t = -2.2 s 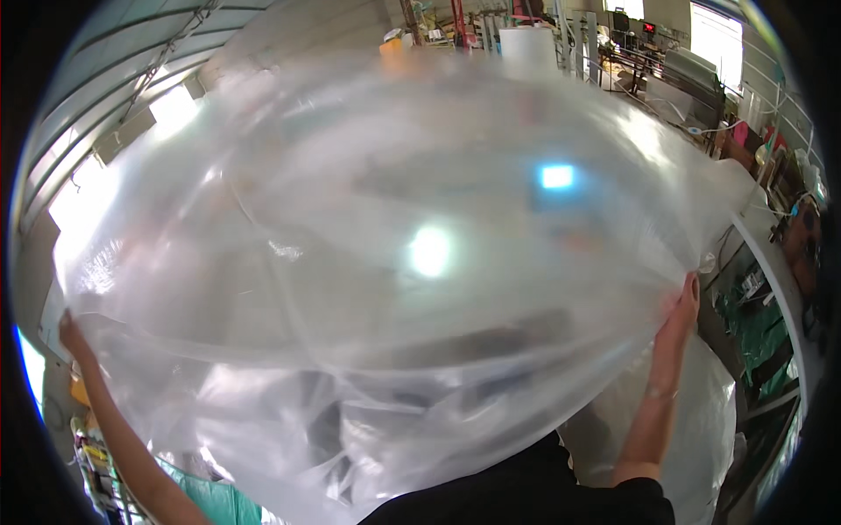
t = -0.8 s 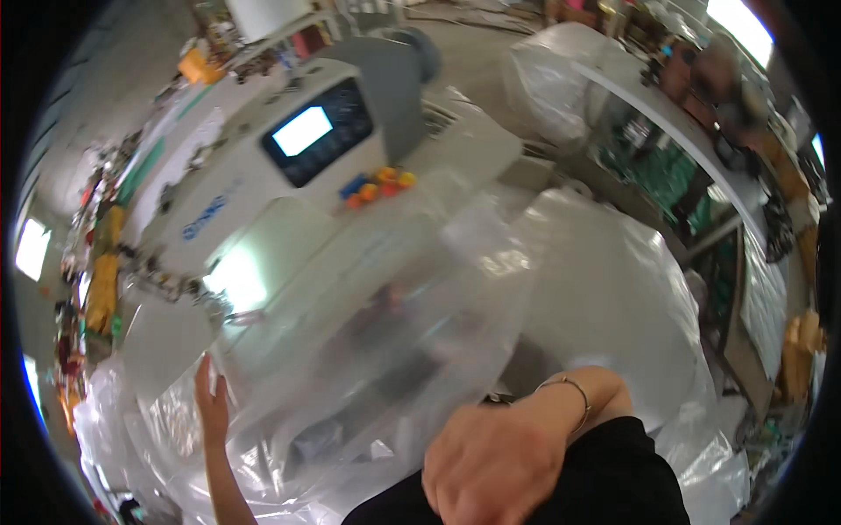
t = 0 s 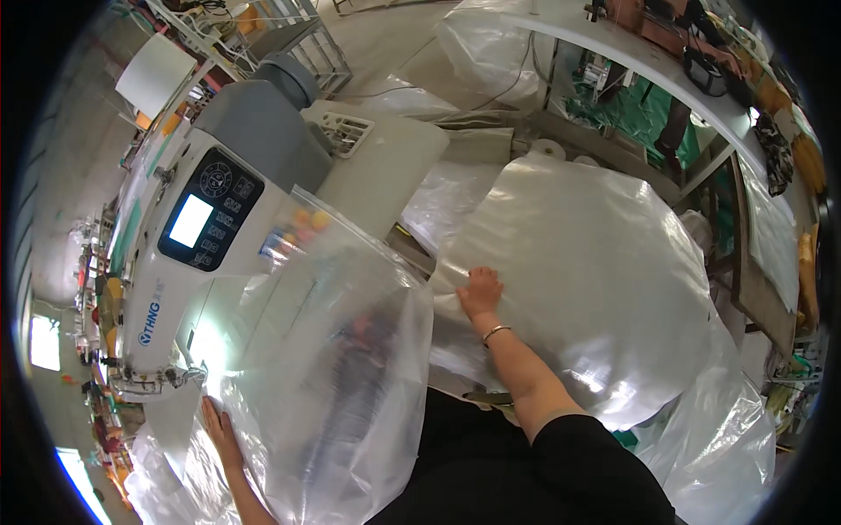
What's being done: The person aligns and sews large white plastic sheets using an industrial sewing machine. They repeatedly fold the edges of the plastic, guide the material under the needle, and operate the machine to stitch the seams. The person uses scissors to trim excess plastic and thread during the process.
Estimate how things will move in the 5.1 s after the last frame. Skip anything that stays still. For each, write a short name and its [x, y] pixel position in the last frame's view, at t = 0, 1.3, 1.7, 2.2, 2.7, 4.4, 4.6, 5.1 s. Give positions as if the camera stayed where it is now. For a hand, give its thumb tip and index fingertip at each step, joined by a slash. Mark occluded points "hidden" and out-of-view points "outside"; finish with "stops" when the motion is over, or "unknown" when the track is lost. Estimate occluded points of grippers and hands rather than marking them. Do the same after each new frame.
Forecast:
translucent white plastic sheet: [315, 381] [279, 458] [279, 458] [279, 458] [279, 458] [279, 458] [279, 458] hidden
translucent white plastic sheet: [572, 282] [603, 270] [579, 282] [571, 267] [598, 298] [462, 348] [233, 405] [248, 482]
left hand: [223, 413]/[206, 398] [514, 359]/[535, 286] [525, 365]/[522, 322] [520, 372]/[518, 371] [507, 317]/[490, 275] outside unknown
right hand: [460, 291]/[471, 276] [572, 332]/[568, 332] [668, 279]/[659, 257] [693, 225]/[684, 219] [580, 369]/[572, 355] [656, 274]/[663, 267] [640, 287]/[652, 270] [481, 249]/[498, 244]

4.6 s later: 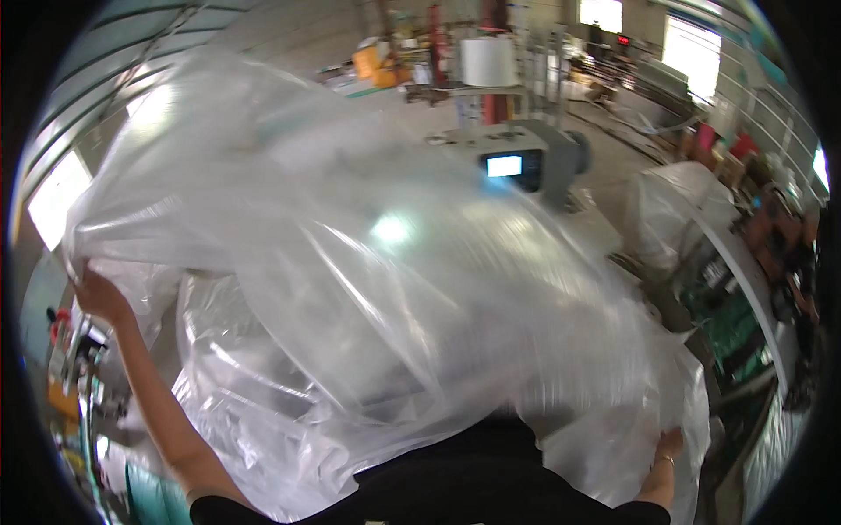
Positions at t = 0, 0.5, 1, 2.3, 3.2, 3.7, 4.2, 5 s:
translucent white plastic sheet: [368, 282] [272, 345] [320, 367] [376, 334] [375, 367] [304, 380] [308, 373] [306, 347]
left hand: [89, 277]/[79, 271] [263, 495]/[247, 483] [252, 410]/[256, 409] [309, 332]/[301, 305] [300, 341]/[295, 327] [227, 339]/[222, 324] [376, 280]/[373, 274] [315, 232]/[310, 233]
right hand: [657, 433]/[672, 427] [602, 315]/[611, 319] [455, 291]/[475, 280] [503, 269]/[511, 273] [538, 310]/[546, 313] [390, 300]/[399, 296] [392, 297]/[391, 297] [397, 353]/[413, 341]

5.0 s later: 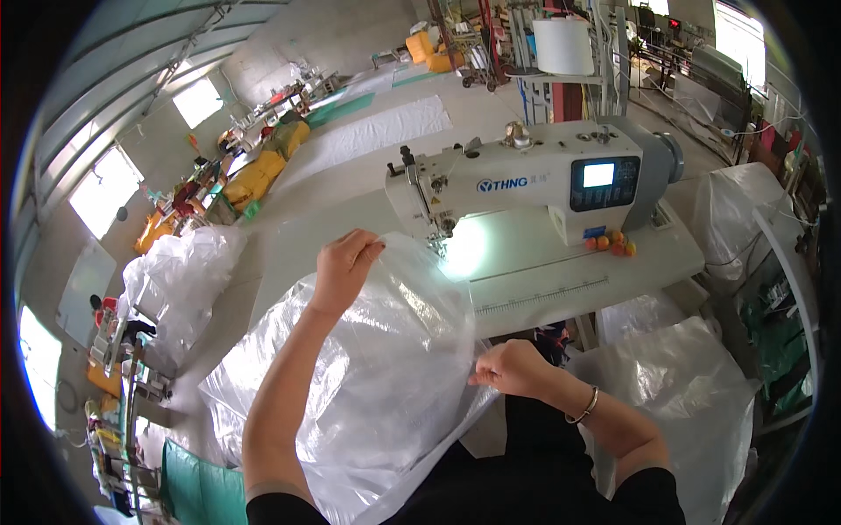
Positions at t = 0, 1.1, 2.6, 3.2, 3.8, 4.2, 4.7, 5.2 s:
translucent white plastic sheet: [368, 374] [374, 402] [373, 394] [376, 395] [373, 388] [395, 375] [385, 381] [369, 378]
left hand: [380, 246]/[374, 246] [442, 294]/[440, 299] [438, 281]/[429, 293] [440, 274]/[434, 282] [443, 273]/[433, 274] [439, 276]/[434, 276] [446, 298]/[444, 283] [450, 303]/[448, 281]
right hand: [467, 381]/[485, 366] [482, 337]/[490, 317] [443, 303]/[443, 287] [482, 363]/[481, 343] [451, 316]/[453, 312] [445, 314]/[445, 310] [453, 312]/[457, 314] [461, 272]/[454, 270]

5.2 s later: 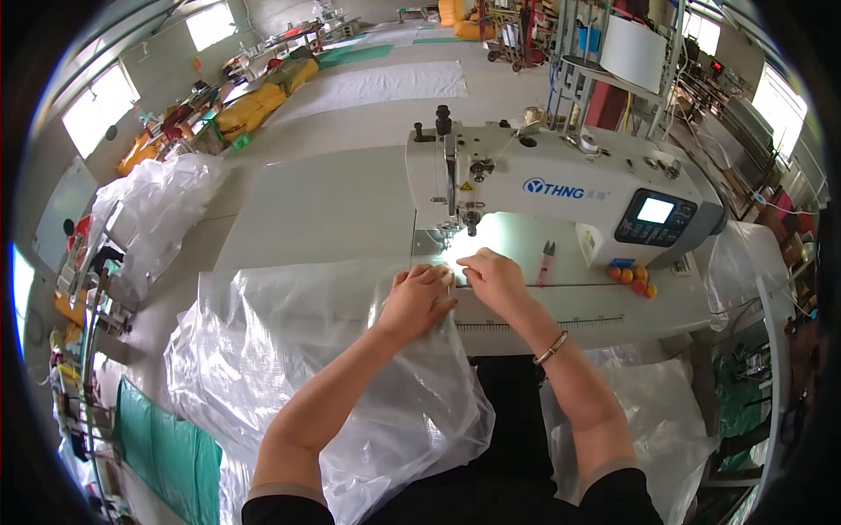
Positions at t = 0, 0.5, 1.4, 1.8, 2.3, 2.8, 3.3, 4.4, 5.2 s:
translucent white plastic sheet: [342, 374] [340, 358] [334, 351] [338, 354] [332, 355] [354, 358] [339, 382] [320, 389] [314, 355]
left hand: [450, 303]/[452, 277] [447, 293]/[449, 264] [445, 279]/[446, 258] [444, 285]/[447, 264] [429, 275]/[432, 255] [385, 491]/[396, 470] [397, 482]/[413, 471] [447, 488]/[431, 487] [431, 465]/[418, 466]
right hand: [469, 270]/[462, 266] [461, 260]/[455, 257] [480, 219]/[480, 225] [479, 217]/[478, 226] [478, 262]/[477, 273] [457, 421]/[455, 394] [437, 502]/[432, 497] [396, 407]/[384, 407] [448, 329]/[455, 320]

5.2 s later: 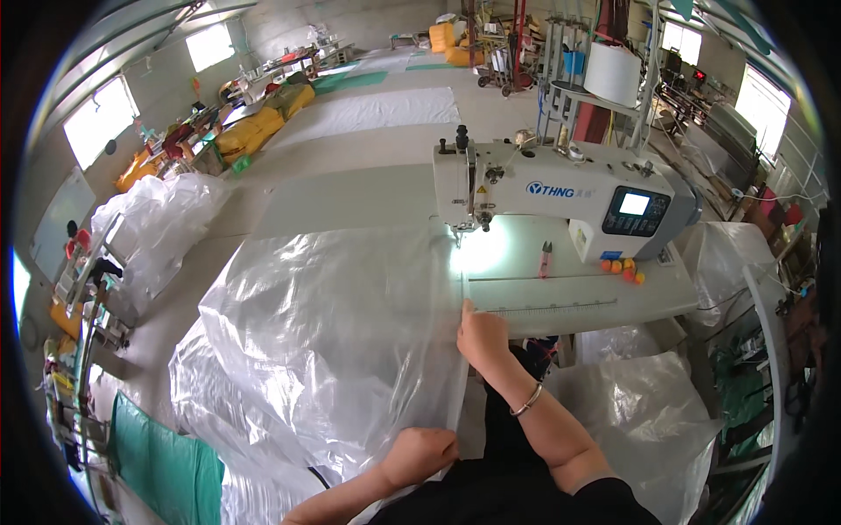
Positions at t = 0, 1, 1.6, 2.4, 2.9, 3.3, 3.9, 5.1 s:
translucent white plastic sheet: [342, 348] [354, 314] [347, 296] [362, 289] [348, 302] [366, 315] [374, 319] [353, 305]
left hand: [457, 447]/[444, 449] [472, 324]/[470, 322] [447, 294]/[448, 270] [432, 345]/[437, 302] [351, 366]/[364, 332] [415, 415]/[417, 371] [481, 416]/[479, 404] [468, 417]/[457, 420]
right hand: [464, 322]/[469, 314] [479, 321]/[482, 305] [459, 328]/[463, 306] [456, 300]/[448, 297] [411, 460]/[409, 461] [478, 461]/[471, 469] [461, 467]/[458, 465] [454, 344]/[442, 347]

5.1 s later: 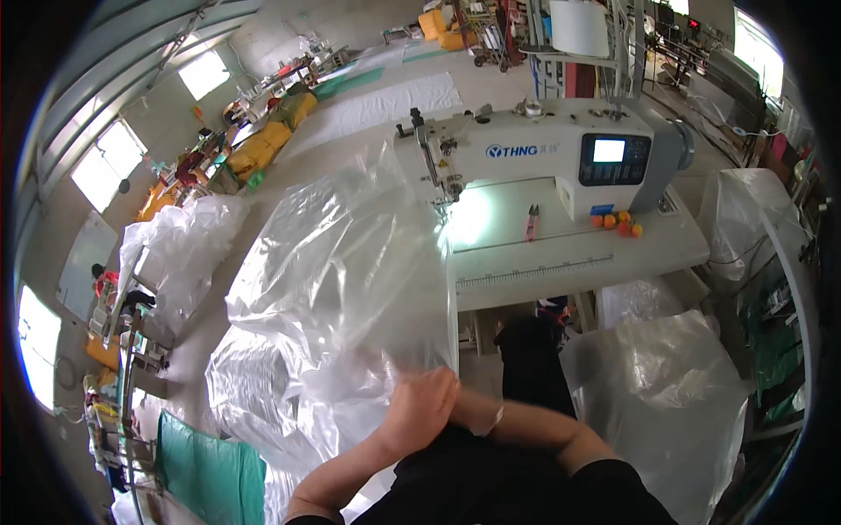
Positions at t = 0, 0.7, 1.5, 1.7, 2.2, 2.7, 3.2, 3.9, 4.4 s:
left hand: [453, 384]/[445, 389] [460, 404]/[454, 404] [471, 324]/[468, 327] [467, 320]/[469, 311] [451, 293]/[459, 277] [446, 260]/[449, 245] [459, 303]/[458, 262] [455, 292]/[462, 273] [442, 264]/[449, 252]
right hand: [445, 317]/[435, 321] [458, 286]/[462, 278] [460, 260]/[462, 258] [469, 297]/[473, 291] [463, 316]/[466, 291] [451, 285]/[454, 275] [473, 326]/[485, 337] [469, 294]/[470, 286] [454, 282]/[453, 268]

